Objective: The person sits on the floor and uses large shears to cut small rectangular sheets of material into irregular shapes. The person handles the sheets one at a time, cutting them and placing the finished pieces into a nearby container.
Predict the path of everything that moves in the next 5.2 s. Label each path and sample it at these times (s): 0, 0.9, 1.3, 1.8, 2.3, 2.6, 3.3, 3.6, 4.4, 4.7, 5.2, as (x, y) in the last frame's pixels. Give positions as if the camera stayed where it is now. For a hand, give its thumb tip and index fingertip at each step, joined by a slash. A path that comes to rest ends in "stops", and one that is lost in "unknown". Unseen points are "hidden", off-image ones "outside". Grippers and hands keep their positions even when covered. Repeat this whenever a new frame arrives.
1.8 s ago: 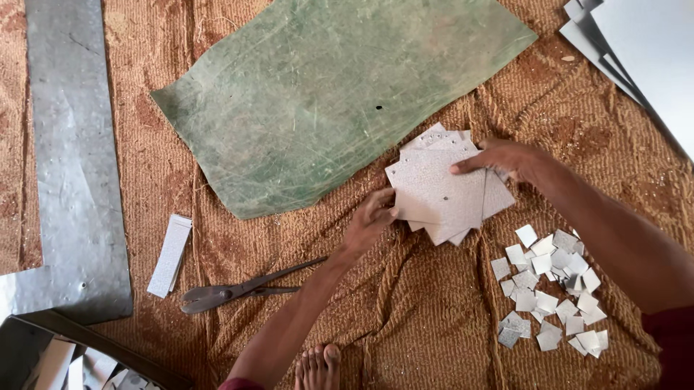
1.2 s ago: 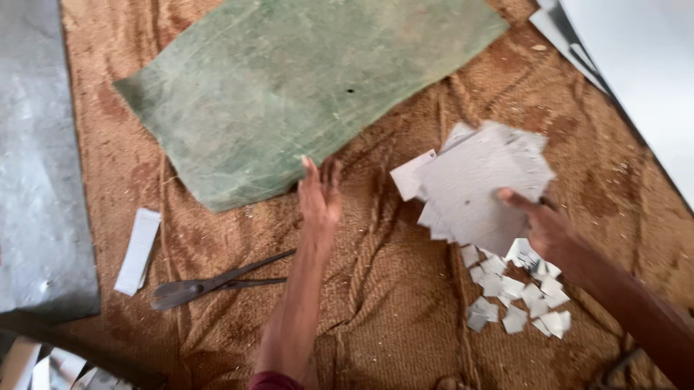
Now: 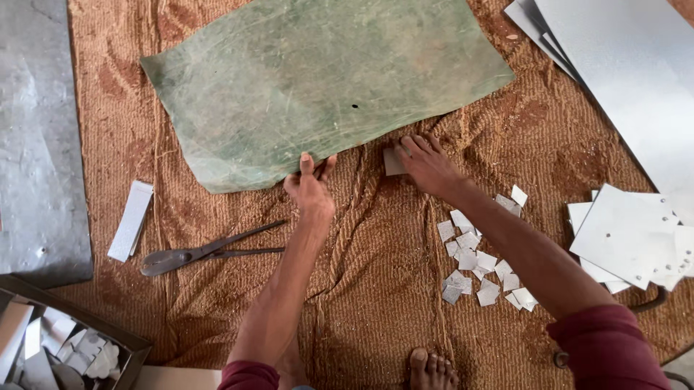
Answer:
small rectangular metal sheet: (396, 161) (588, 167) stops
green mat: (323, 81) (372, 130) (371, 126) (356, 111) stops
large metal shears: (201, 253) (201, 253) (183, 274) (195, 289) hidden hidden hidden (174, 285) (170, 280) (169, 294) (227, 251)
V-shaped iron rod stand: (640, 308) (640, 308) (640, 308) (640, 308) (640, 308) (640, 308) (640, 308) (640, 308) (640, 349) (505, 328) (355, 275)
left hand: (304, 153)/(310, 157) (238, 270)/(212, 235) (191, 282)/(194, 263) (237, 299)/(240, 276) (337, 294)/(338, 279) (377, 249)/(379, 236) (422, 187)/(418, 175) (362, 228)/(358, 213) (198, 249)/(149, 285) (175, 271)/(173, 281) (278, 264)/(256, 237)
right hand: (401, 179)/(393, 142) (418, 231)/(409, 186) (379, 218)/(368, 188) outside outside outside (591, 338)/(593, 327) (569, 312)/(573, 307) (595, 297)/(596, 297) (507, 298)/(512, 298) (359, 262)/(356, 242)

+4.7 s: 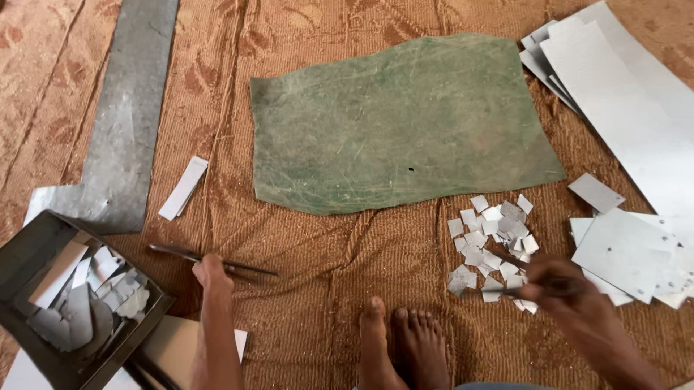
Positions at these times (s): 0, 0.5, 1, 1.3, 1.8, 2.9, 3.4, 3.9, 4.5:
large metal shears: (211, 261) (295, 193) (354, 204) (386, 241) (436, 251) (447, 255) (450, 253) (446, 252) (451, 264)
V-shaped iron rod stand: (523, 280) (393, 232) (403, 235) (402, 244) (416, 261) (425, 260) (429, 259) (426, 251) (443, 268)
left hand: (219, 244)/(212, 258) (326, 222)/(313, 196) (376, 234)/(370, 215) (404, 266)/(402, 256) (399, 261)/(403, 260) (332, 304)/(328, 282) (354, 299)/(346, 297) (340, 250)/(345, 249) (375, 201)/(382, 204)
right hand: (524, 287)/(530, 290) (389, 246)/(389, 227) (400, 251)/(391, 239) (431, 259)/(424, 239) (433, 291)/(435, 271) (435, 289)/(445, 270) (443, 280)/(452, 268) (421, 267)/(409, 240) (596, 201)/(609, 182)

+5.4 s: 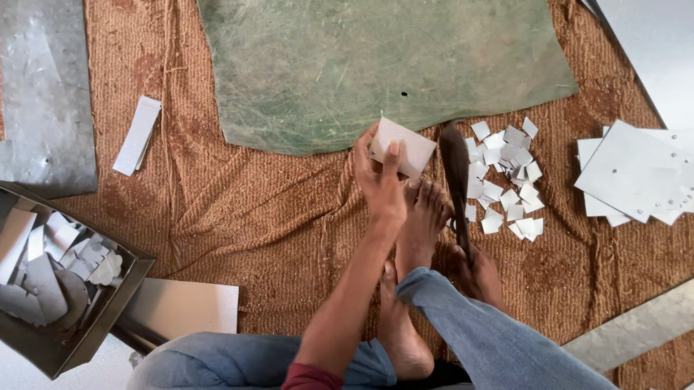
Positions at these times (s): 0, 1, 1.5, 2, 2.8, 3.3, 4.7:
small rectangular metal sheet: (403, 147) (420, 162) (423, 161) (427, 172) (428, 153) (440, 156) (439, 167)
left hand: (395, 141)/(375, 125) (416, 157)/(406, 142) (417, 156)/(408, 139) (423, 167)/(411, 154) (431, 146)/(433, 125) (423, 165)/(434, 133) (446, 161)/(433, 141)
right hand: (453, 249)/(452, 260) (470, 295)/(461, 242) (469, 259)/(448, 245) (460, 277)/(453, 258) (466, 273)/(459, 238) (464, 277)/(459, 237) (458, 239)/(454, 250)

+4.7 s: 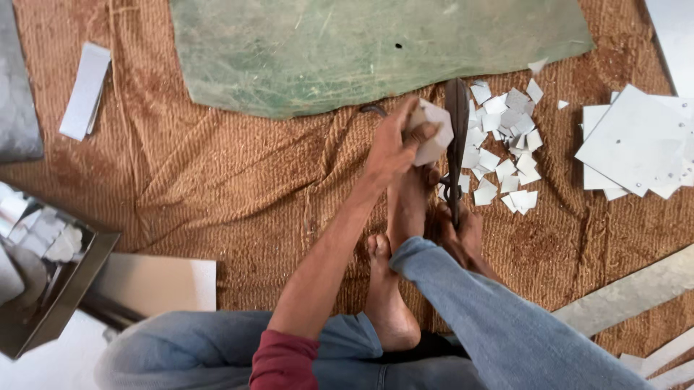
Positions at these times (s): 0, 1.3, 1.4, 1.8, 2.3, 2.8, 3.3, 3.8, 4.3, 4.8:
small rectangular metal sheet: (432, 131) (442, 112) (442, 112) (442, 111) (444, 110) (443, 125) (440, 137) (437, 138) (447, 153) (430, 100)
left hand: (441, 124)/(426, 101) (444, 116)/(436, 93) (443, 115)/(437, 92) (439, 112)/(437, 92) (449, 106)/(438, 87) (430, 124)/(435, 120) (430, 130)/(427, 146) (424, 131)/(427, 142) (440, 144)/(436, 137) (439, 101)/(427, 71)
right hand: (448, 208)/(442, 220) (456, 266)/(451, 209) (456, 259)/(451, 208) (447, 223)/(443, 223) (449, 230)/(445, 222) (457, 236)/(444, 217) (459, 247)/(447, 204) (453, 217)/(442, 218) (444, 208)/(439, 212) (468, 251)/(455, 209)

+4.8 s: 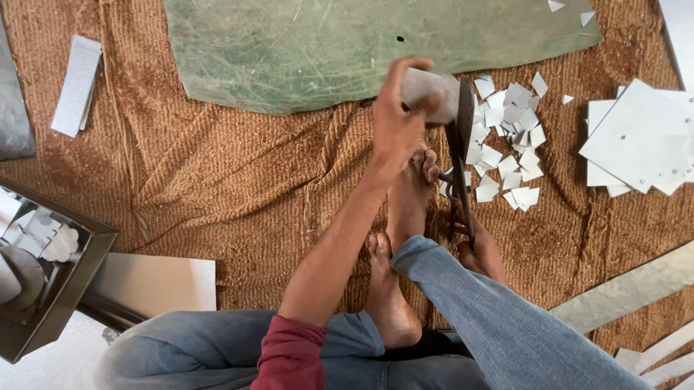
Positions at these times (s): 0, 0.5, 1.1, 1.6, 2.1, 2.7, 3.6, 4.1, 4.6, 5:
small rectangular metal sheet: (432, 95) (435, 104) (439, 107) (440, 122) (439, 130) (441, 131) (447, 137) (457, 148) (273, 160) (271, 160)
large metal shears: (460, 160) (460, 161) (456, 155) (456, 158) (457, 157) (459, 155) (462, 158) (465, 144) (454, 162) (454, 162)
left hand: (441, 97)/(429, 65) (435, 113)/(442, 83) (440, 108)/(446, 83) (447, 122)/(446, 99) (446, 135)/(447, 109) (436, 111)/(439, 104) (431, 125)/(436, 112) (438, 133)/(448, 135) (260, 150)/(246, 143) (248, 138)/(235, 132)
right hand: (468, 247)/(456, 205) (465, 259)/(454, 205) (459, 232)/(443, 222) (458, 234)/(444, 217) (456, 237)/(444, 213) (456, 230)/(447, 217) (452, 247)/(451, 229) (450, 205)/(450, 204) (622, 176)/(647, 164) (617, 174)/outside

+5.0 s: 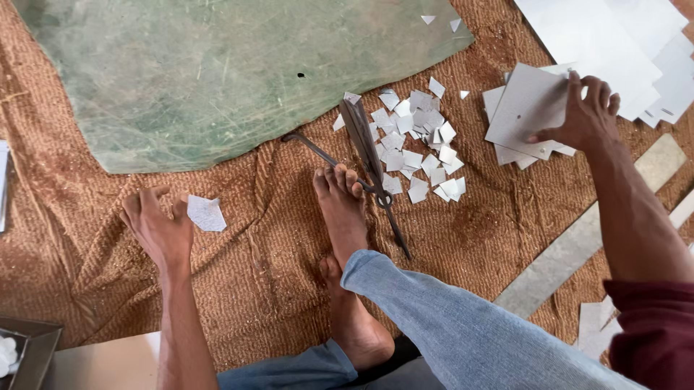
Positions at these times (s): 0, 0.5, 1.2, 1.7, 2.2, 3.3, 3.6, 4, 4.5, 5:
large square metal sheet: (531, 110) (499, 149) (239, 120) (239, 104) (289, 109) (297, 117) (296, 119) (304, 118) (294, 130) (317, 168)
large metal shears: (374, 177) (374, 177) (385, 163) (387, 166) (386, 168) (383, 169) (388, 165) stops
left hand: (180, 197)/(164, 195) (417, 207)/(391, 128) (203, 163)/(187, 142) (262, 146)/(235, 127) (303, 160)/(235, 116) (295, 139)/(231, 120) (295, 141)/(232, 120) (293, 147)/(237, 119) (304, 153)/(237, 146) (330, 188)/(285, 207)
right hand: (524, 148)/(574, 71) (515, 118)/(497, 105) (388, 227)/(397, 226) (408, 234)/(398, 213) (404, 249)/(392, 218) (402, 255)/(390, 227) (399, 238)/(386, 222) (406, 232)/(392, 226) (399, 232)/(397, 222) (394, 232)/(391, 210)

